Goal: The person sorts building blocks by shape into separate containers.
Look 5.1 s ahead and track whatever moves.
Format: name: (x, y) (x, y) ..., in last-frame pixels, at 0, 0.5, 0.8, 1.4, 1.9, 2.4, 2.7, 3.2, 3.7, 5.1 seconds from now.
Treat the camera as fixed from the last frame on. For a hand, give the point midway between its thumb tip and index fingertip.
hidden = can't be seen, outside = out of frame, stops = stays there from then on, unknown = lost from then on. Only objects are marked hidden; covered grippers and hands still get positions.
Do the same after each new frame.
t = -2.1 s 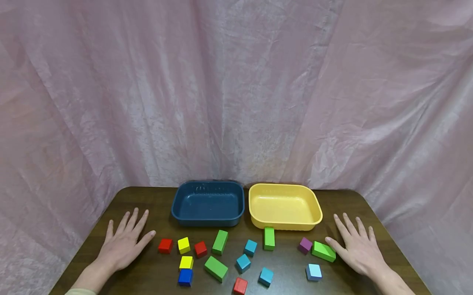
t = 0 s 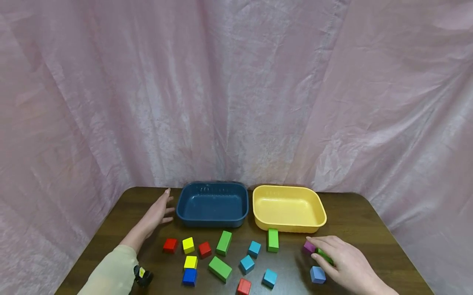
light blue cube: (318, 275) (318, 275) (318, 275) (318, 275) (318, 275) (318, 275) (318, 275) (317, 273) (317, 273) (277, 208)
left hand: (168, 190) (177, 190) (179, 191) stops
right hand: (307, 247) (311, 255) (313, 258) (313, 260) (314, 266) (313, 269) (313, 270) (313, 271) (313, 272) (275, 210)

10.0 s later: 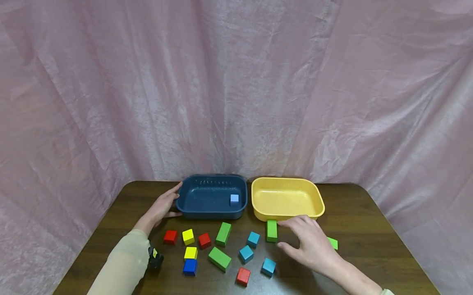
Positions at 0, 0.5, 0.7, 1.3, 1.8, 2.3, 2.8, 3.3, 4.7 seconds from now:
teal cube: (268, 267) (268, 267) (268, 267) (268, 267) (268, 267) (268, 267) (268, 267) (269, 265) (275, 221)
right hand: (275, 234) (272, 252) (270, 258) (266, 264) (266, 266) (265, 266) (265, 267) (266, 266) (272, 221)

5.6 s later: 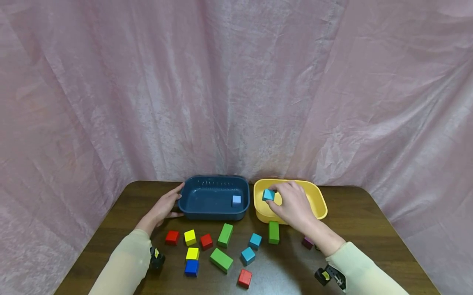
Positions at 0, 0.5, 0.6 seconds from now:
teal cube: (268, 195) (259, 189) (256, 188)
right hand: (266, 197) (256, 189) (253, 188)

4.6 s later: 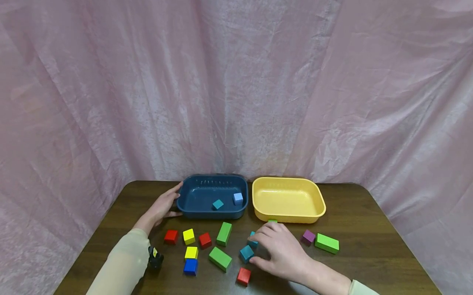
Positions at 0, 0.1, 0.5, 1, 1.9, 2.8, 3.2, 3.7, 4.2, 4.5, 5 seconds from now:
red cube: (243, 276) (243, 276) (243, 276) (243, 276) (243, 276) (244, 276) (244, 275) (245, 260) (245, 232) (246, 216) (247, 200)
right hand: (247, 249) (247, 254) (245, 264) (242, 274) (239, 275) (239, 275) (240, 274) (241, 259) (241, 232) (242, 215) (244, 200)

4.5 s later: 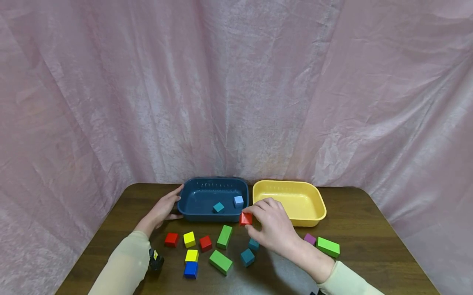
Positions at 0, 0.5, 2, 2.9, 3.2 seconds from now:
red cube: (246, 219) (247, 202) (239, 195) (229, 207) (229, 207)
right hand: (243, 218) (244, 202) (236, 195) (231, 194) (231, 193)

